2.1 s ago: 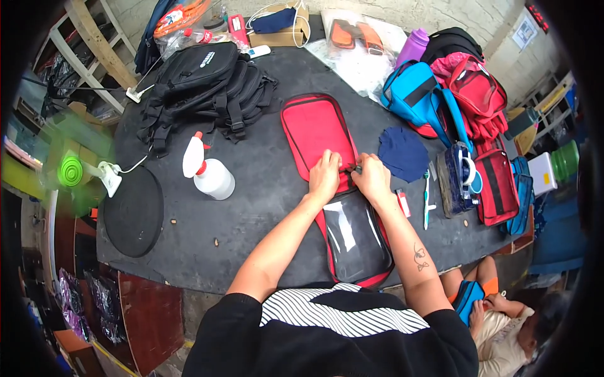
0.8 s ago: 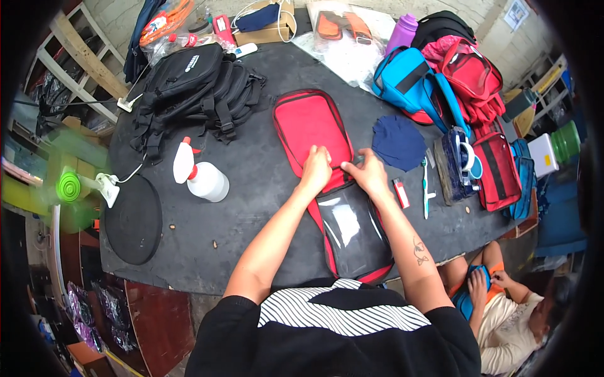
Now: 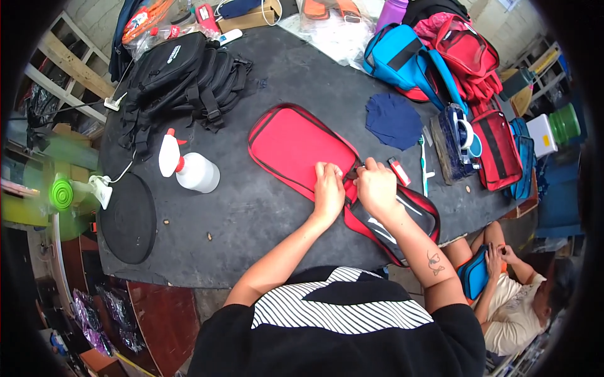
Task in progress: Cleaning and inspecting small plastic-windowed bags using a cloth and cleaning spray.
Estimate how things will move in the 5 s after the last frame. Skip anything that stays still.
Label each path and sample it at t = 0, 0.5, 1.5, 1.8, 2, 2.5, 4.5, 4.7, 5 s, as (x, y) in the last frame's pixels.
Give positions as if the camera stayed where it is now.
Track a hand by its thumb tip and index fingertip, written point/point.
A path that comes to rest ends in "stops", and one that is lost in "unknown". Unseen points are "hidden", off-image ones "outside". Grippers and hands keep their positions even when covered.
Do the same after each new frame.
left hand: (336, 174)/(336, 173) (334, 165)/(335, 160) (341, 171)/(341, 168) (340, 166)/(338, 162) (347, 163)/(348, 160) (347, 165)/(346, 165) (326, 191)/(327, 188) (326, 192)/(327, 187) (293, 188)/(293, 186)
right hand: (358, 182)/(363, 179) (358, 183)/(363, 181) (361, 178)/(363, 176) (363, 173)/(364, 172) (370, 168)/(372, 168) (368, 164)/(369, 160) (346, 186)/(352, 180) (342, 182)/(345, 181) (362, 159)/(368, 153)

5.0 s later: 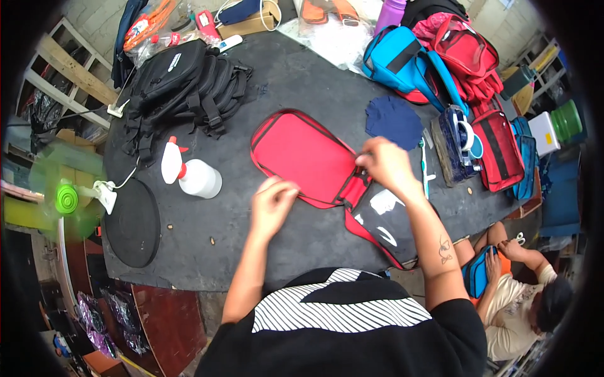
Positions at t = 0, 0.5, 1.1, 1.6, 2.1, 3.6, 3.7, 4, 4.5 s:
red zip pouch with clear window: (345, 186) (345, 186) (338, 147) (338, 146) (342, 145) (344, 142) stops
red lighter: (399, 173) (394, 168) (371, 162) (351, 143) (351, 144) (350, 154) (345, 159) hidden hidden
left hand: (293, 193)/(293, 190) (233, 221)/(221, 208) (306, 145)/(294, 101) (312, 148)/(306, 102) (317, 150)/(320, 105) (322, 153)/(321, 111) (322, 151)/(322, 111) (323, 152)/(324, 111) (322, 150)/(319, 113)
right hand: (361, 162)/(367, 156) (389, 170)/(398, 157) (354, 163)/(366, 149) (348, 147)/(353, 131) (349, 150)/(355, 136) (345, 156)/(354, 143) (341, 161)/(348, 148) (337, 163)/(342, 149) (335, 164)/(338, 150)

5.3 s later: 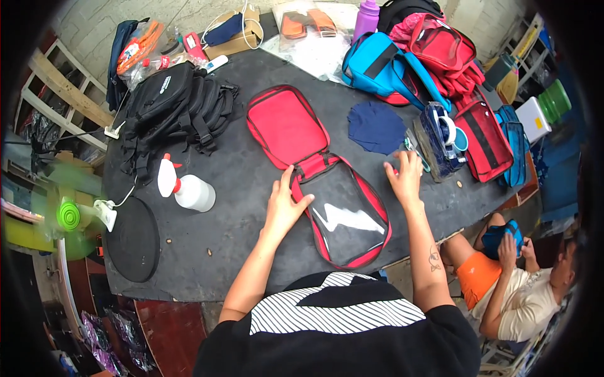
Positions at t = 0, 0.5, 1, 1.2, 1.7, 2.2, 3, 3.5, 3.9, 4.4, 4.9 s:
red zip pouch with clear window: (319, 173) (318, 154) (315, 155) (317, 156) (324, 159) (305, 165) (306, 164) (306, 162) (306, 163) (306, 162) (301, 158)
navy blue cloth: (377, 127) (371, 120) (327, 210) (329, 200) (345, 239) (302, 118) (283, 136) (289, 130) (305, 131) (310, 133) (332, 186)
left hand: (304, 194)/(290, 169) (306, 177)/(299, 154) (295, 173)/(296, 149) (294, 177)/(298, 150) (304, 172)/(304, 156) (273, 171)/(280, 177) (276, 177)/(281, 181) stops
right hand: (387, 165)/(397, 154) (380, 124)/(387, 119) (328, 225)/(318, 200) (331, 212)/(326, 187) (358, 256)/(349, 236) (310, 157)/(320, 113) (287, 156)/(288, 136) (284, 145)/(290, 125) (290, 143)/(308, 122) (293, 141)/(313, 121) (333, 207)/(325, 188)

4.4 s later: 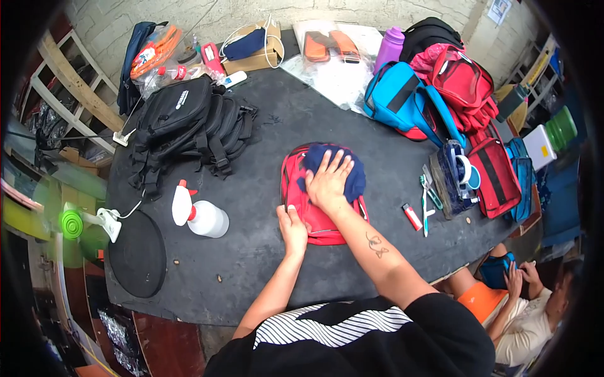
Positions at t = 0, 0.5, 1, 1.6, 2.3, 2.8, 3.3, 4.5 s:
red zip pouch with clear window: (322, 194) (316, 189) (323, 184) (334, 162) (337, 158) (329, 197) (346, 189) (337, 168)
navy blue cloth: (333, 172) (355, 230) (400, 202) (442, 225) stops
left hand: (290, 205)/(294, 209) (287, 206)/(293, 211) (287, 190)/(298, 185) (311, 174)/(312, 147) (321, 153)/(325, 155) (323, 178)/(320, 175) (354, 186)/(338, 195) (340, 196)/(335, 176)
right hand: (309, 171)/(330, 151) (347, 241)/(340, 222) (392, 196)/(400, 179) (402, 150)/(391, 145) (389, 168)/(407, 140) (348, 208)/(351, 188) (364, 177)/(386, 172) (406, 138)/(407, 102)

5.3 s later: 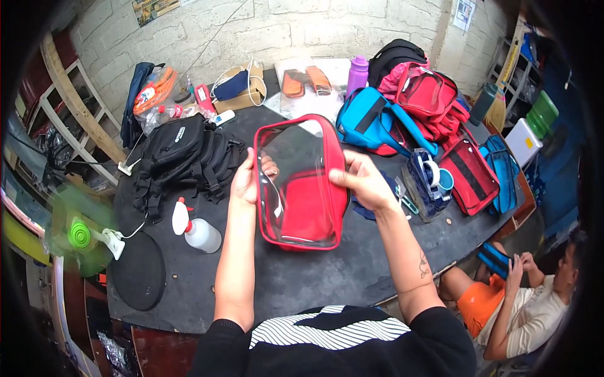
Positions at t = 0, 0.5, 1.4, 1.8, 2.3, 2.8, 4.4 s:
red zip pouch with clear window: (300, 184) (316, 183) (309, 232) (332, 190) (336, 189) (310, 173) (307, 174)
left hand: (247, 145)/(255, 157) (282, 183)/(291, 162) (266, 215)/(305, 187) (294, 182)/(318, 173) (297, 187)/(311, 186) (258, 165)/(279, 164) (289, 184)/(299, 174)
right hand: (329, 174)/(320, 159) (357, 131)/(331, 144) (330, 168)/(320, 175) (363, 144)/(352, 142) (379, 127)/(361, 131) (353, 155)/(338, 154) (338, 196)/(339, 202)

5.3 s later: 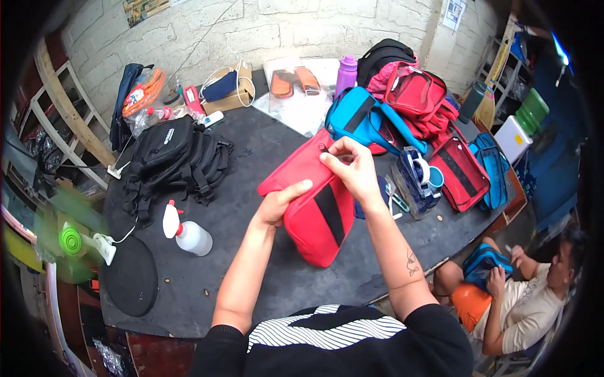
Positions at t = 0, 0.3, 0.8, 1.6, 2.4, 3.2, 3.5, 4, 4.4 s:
red zip pouch with clear window: (313, 200) (312, 184) (315, 198) (321, 181) (304, 210) (289, 195) (297, 182) (298, 182) (304, 185)
left hand: (307, 183)/(315, 168) (305, 204)/(310, 178) (288, 186)/(283, 180) (299, 191)/(282, 165) (265, 214)/(265, 209) (230, 182)/(233, 165) (243, 183)/(244, 175) (269, 171)/(262, 163) (283, 181)/(273, 182)
right hand: (324, 155)/(330, 155) (355, 128)/(358, 134) (308, 175)/(313, 173) (351, 127)/(355, 132) (340, 159)/(335, 163) (361, 182)/(339, 169) (338, 153)/(337, 139) (320, 182)/(322, 156) (297, 183)/(311, 177)

